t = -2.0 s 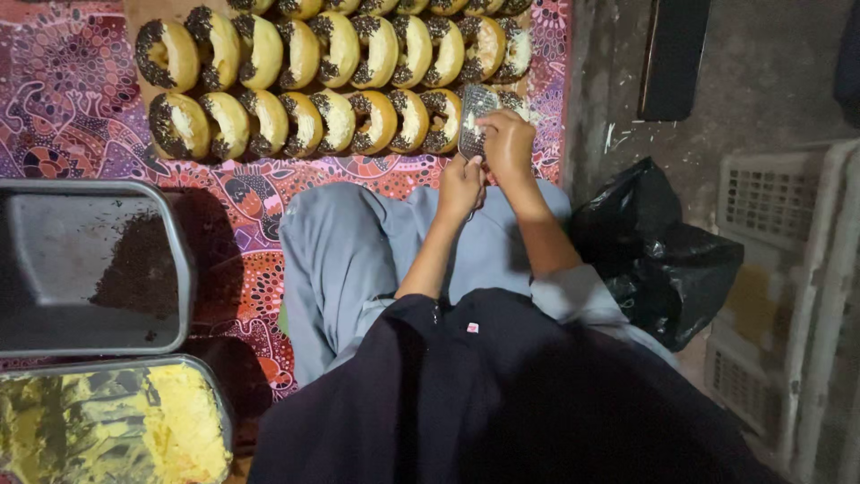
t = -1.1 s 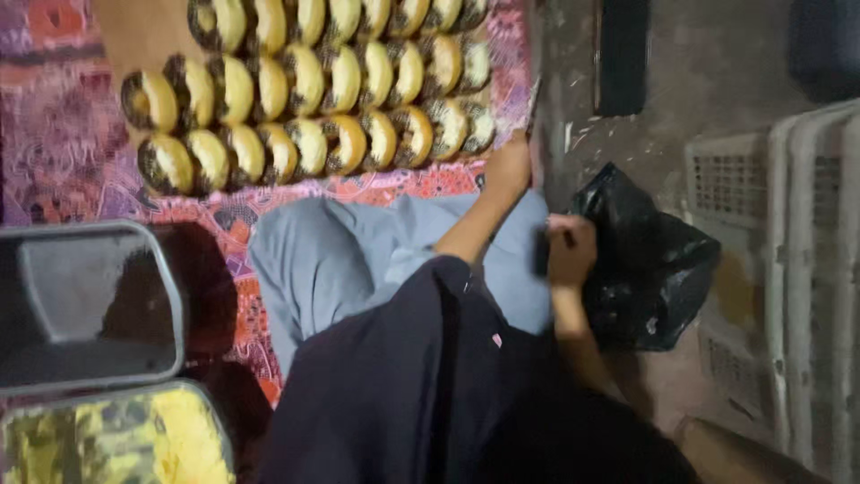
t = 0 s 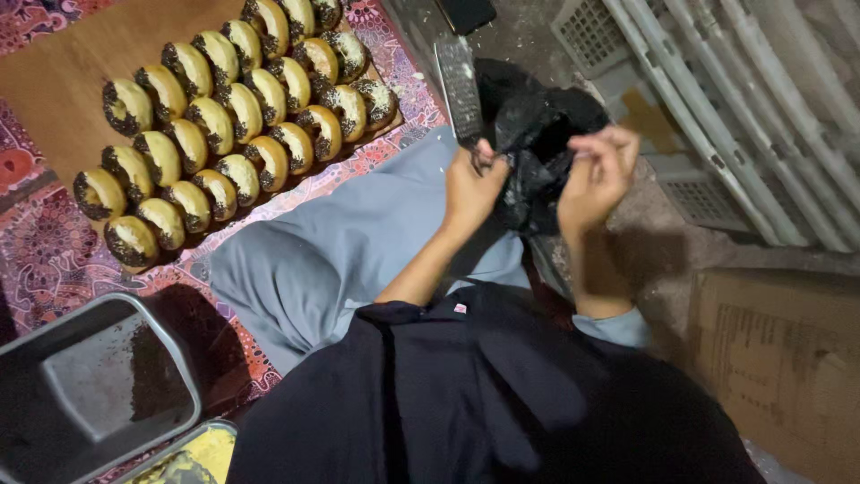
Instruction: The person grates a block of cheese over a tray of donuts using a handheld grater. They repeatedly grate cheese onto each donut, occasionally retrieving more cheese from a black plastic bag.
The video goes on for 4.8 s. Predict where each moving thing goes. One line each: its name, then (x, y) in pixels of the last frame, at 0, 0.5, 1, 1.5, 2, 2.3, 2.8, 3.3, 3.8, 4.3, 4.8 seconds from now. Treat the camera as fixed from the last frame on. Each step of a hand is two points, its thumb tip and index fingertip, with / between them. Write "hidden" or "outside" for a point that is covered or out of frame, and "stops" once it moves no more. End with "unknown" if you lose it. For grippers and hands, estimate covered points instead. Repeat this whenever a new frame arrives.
metal handheld grater: (460, 91) (450, 53) (462, 53) (428, 116) (358, 198) (349, 185) (358, 173) (355, 161) (365, 149) (337, 83) (352, 96)
black plastic bag: (537, 145) (538, 151) (540, 131) (521, 131) (537, 118) stops
pale cheese chunk: hidden hidden hidden (551, 171) (494, 135) (453, 138) (407, 141) (392, 137) (389, 129) (334, 57) (345, 56)
left hand: (503, 156)/(489, 157) (472, 116)/(452, 115) (476, 118)/(459, 113) (458, 160)/(447, 162) (374, 228)/(396, 237) (366, 220)/(391, 227) (369, 207)/(380, 205) (367, 197)/(378, 196) (375, 179)/(388, 184) (360, 107)/(377, 120) (369, 104)/(385, 123)
right hand: (563, 149)/(559, 139) (539, 152)/(531, 148) (510, 89)/(510, 74) (572, 165)/(543, 151) (509, 126)/(494, 109) (459, 133)/(455, 112) (406, 142)/(398, 122) (399, 130)/(383, 114) (381, 118)/(384, 112) (327, 55)/(327, 50) (328, 53)/(337, 49)

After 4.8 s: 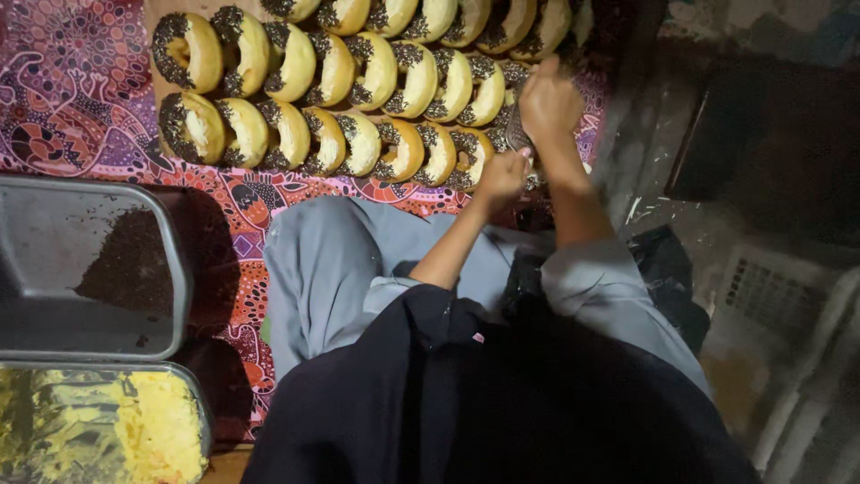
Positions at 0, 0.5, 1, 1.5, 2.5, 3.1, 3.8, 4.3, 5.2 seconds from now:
metal handheld grater: (517, 124) (522, 166) (519, 117) (501, 149) (474, 178) (452, 212) (437, 220) (418, 192) (462, 168)
pale cheese chunk: (552, 97) (556, 94) (543, 93) (529, 91) hidden hidden hidden hidden hidden
left hand: (526, 150)/(523, 174) (511, 207)/(511, 228) (528, 144)/(527, 173) (501, 196)/(501, 204) (486, 213)/(498, 230) (459, 253)/(463, 253) (442, 257)/(448, 271) (431, 218)/(438, 236) (459, 207)/(469, 231)
right hand: (536, 69)/(546, 71) (561, 58)/(563, 75) (536, 59)/(546, 61) (546, 52)/(542, 58) (478, 146)/(490, 150) (466, 139)/(472, 138) (433, 131)/(445, 133) (399, 132)/(412, 128) (526, 141)/(523, 141)

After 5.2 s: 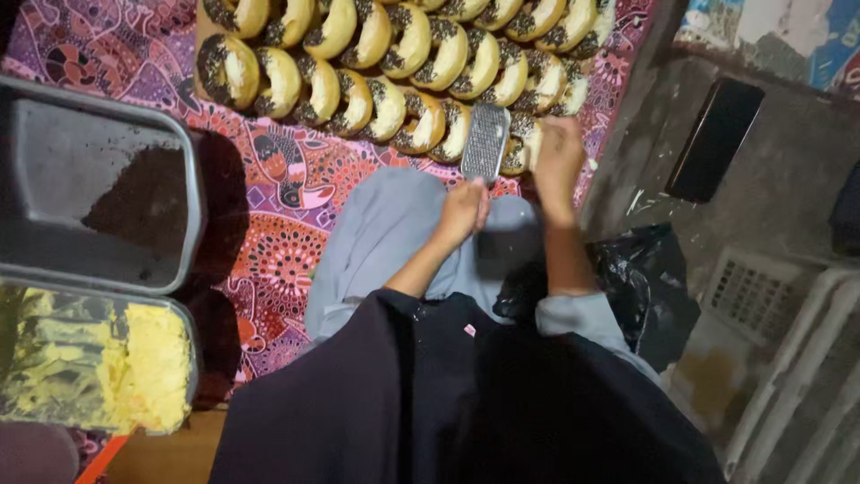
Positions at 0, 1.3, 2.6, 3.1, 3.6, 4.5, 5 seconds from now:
metal handheld grater: (485, 142) (460, 163) (424, 76) (376, 62) (376, 84) (304, 41) (321, 60)
pale cheese chunk: hidden (539, 55) hidden (399, 43) (369, 34) (328, 9) hidden
left hand: (477, 180)/(483, 205) (451, 204)/(458, 223) (433, 100)/(439, 125) (387, 108)/(387, 103) (380, 126)/(387, 142) (317, 93)/(328, 107) (334, 99)/(342, 115)
right hand: (552, 121)/(548, 122) (549, 23)/(549, 44) (410, 6)/(420, 7) outside/(402, 3) outside outside outside

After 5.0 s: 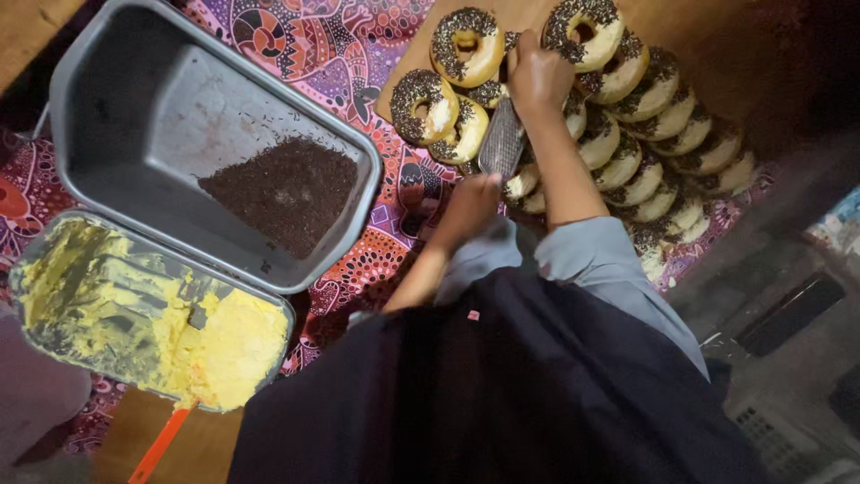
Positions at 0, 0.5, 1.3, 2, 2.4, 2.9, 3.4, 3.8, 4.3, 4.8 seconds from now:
metal handheld grater: (503, 138) (473, 82) (454, 227) (563, 361) (616, 441) (634, 458) (637, 425) (753, 328) (781, 264) (746, 264)
pale cheese chunk: hidden hidden (621, 166) (729, 459) outside outside (733, 479) (803, 337) (792, 249) (771, 236)
left hand: (499, 179)/(493, 191) (480, 114)/(479, 139) (440, 262)/(436, 281) (533, 389)/(523, 407) (583, 459)/(569, 469) (600, 473)/outside (604, 443)/(591, 456) (717, 349)/(699, 366) (763, 289)/(744, 309) (737, 291)/(717, 302)
right hand: (514, 43)/(524, 54) (476, 15)/(489, 19) (655, 135)/(630, 160) (764, 467)/(738, 463) outside outside outside/(741, 476) (804, 341)/(813, 333) (798, 252)/(803, 245) (777, 238)/(779, 232)

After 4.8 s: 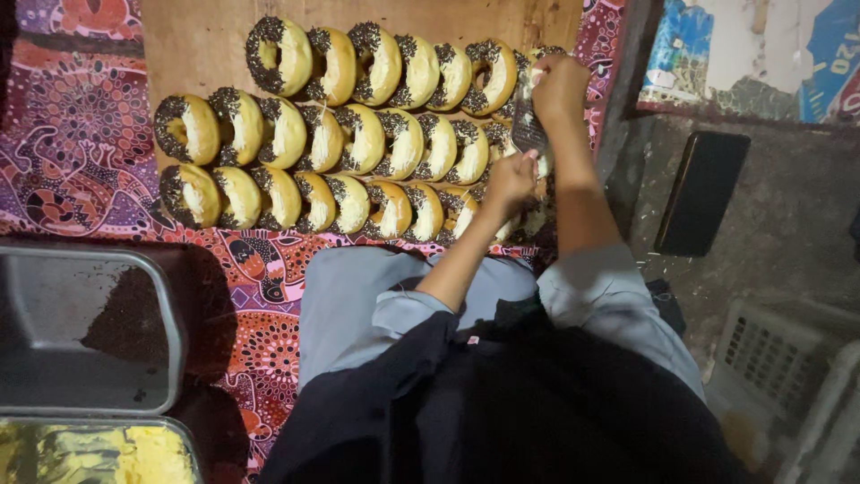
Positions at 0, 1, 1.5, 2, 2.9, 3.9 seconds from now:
metal handheld grater: (527, 121) (521, 144) (525, 99) (527, 104) (520, 162) (525, 155)
pale cheese chunk: (537, 77) (566, 84) (546, 92) (540, 92) (542, 85) (530, 96)
left hand: (533, 153)/(533, 173) (516, 189)/(518, 209) (523, 144)/(524, 165) (530, 142)/(530, 167) (517, 197)/(520, 224) (522, 194)/(524, 214)
right hand: (545, 74)/(541, 67) (566, 89)/(567, 72) (548, 96)/(552, 81) (542, 92)/(542, 82) (543, 84)/(544, 75) (532, 95)/(530, 87)

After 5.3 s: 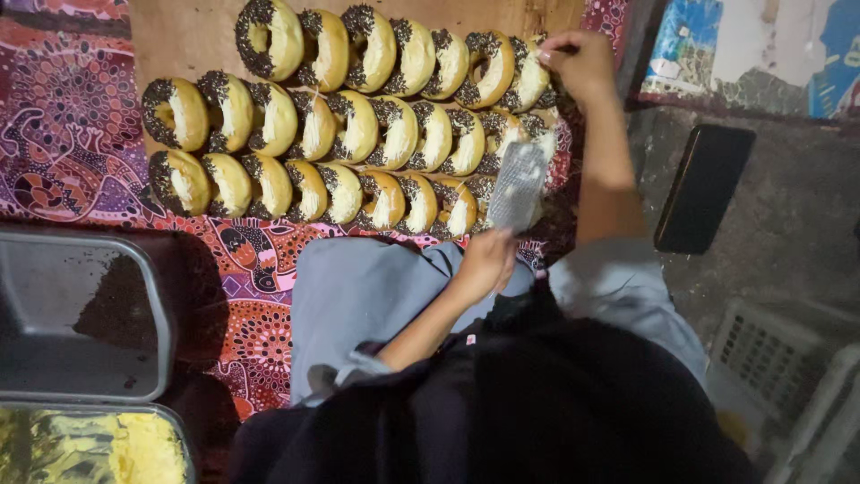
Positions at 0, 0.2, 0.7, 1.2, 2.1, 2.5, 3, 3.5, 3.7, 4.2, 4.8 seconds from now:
metal handheld grater: (517, 187) (478, 219) (437, 215) (410, 243) (656, 397) (657, 405) (683, 440) (662, 378) (668, 372) (674, 376) (550, 388)
black plastic bag: (659, 312) (659, 312) (659, 312) (659, 312) (645, 373) (644, 382) (642, 366) (633, 447) (651, 451) (665, 474) outside
pale rectangular cheese block: hidden hidden hidden hidden hidden hidden hidden (669, 472) outside outside outside
left hand: (506, 235)/(506, 258) (471, 266)/(471, 289) (436, 265)/(440, 285) (414, 289)/(421, 309) (626, 455)/(599, 428) (622, 438)/(601, 432) (647, 468)/(627, 460) (632, 415)/(619, 414) (644, 410)/(624, 410) (662, 413)/(646, 410) (561, 431)/(544, 442)
right hand: (539, 53)/(542, 43) (536, 58)/(538, 47) (581, 101)/(593, 81) (618, 125)/(616, 115) (613, 423)/(651, 415) (676, 458)/(697, 447) (650, 324)/(656, 320) (676, 482)/(688, 460) outside/(687, 481) outside outside

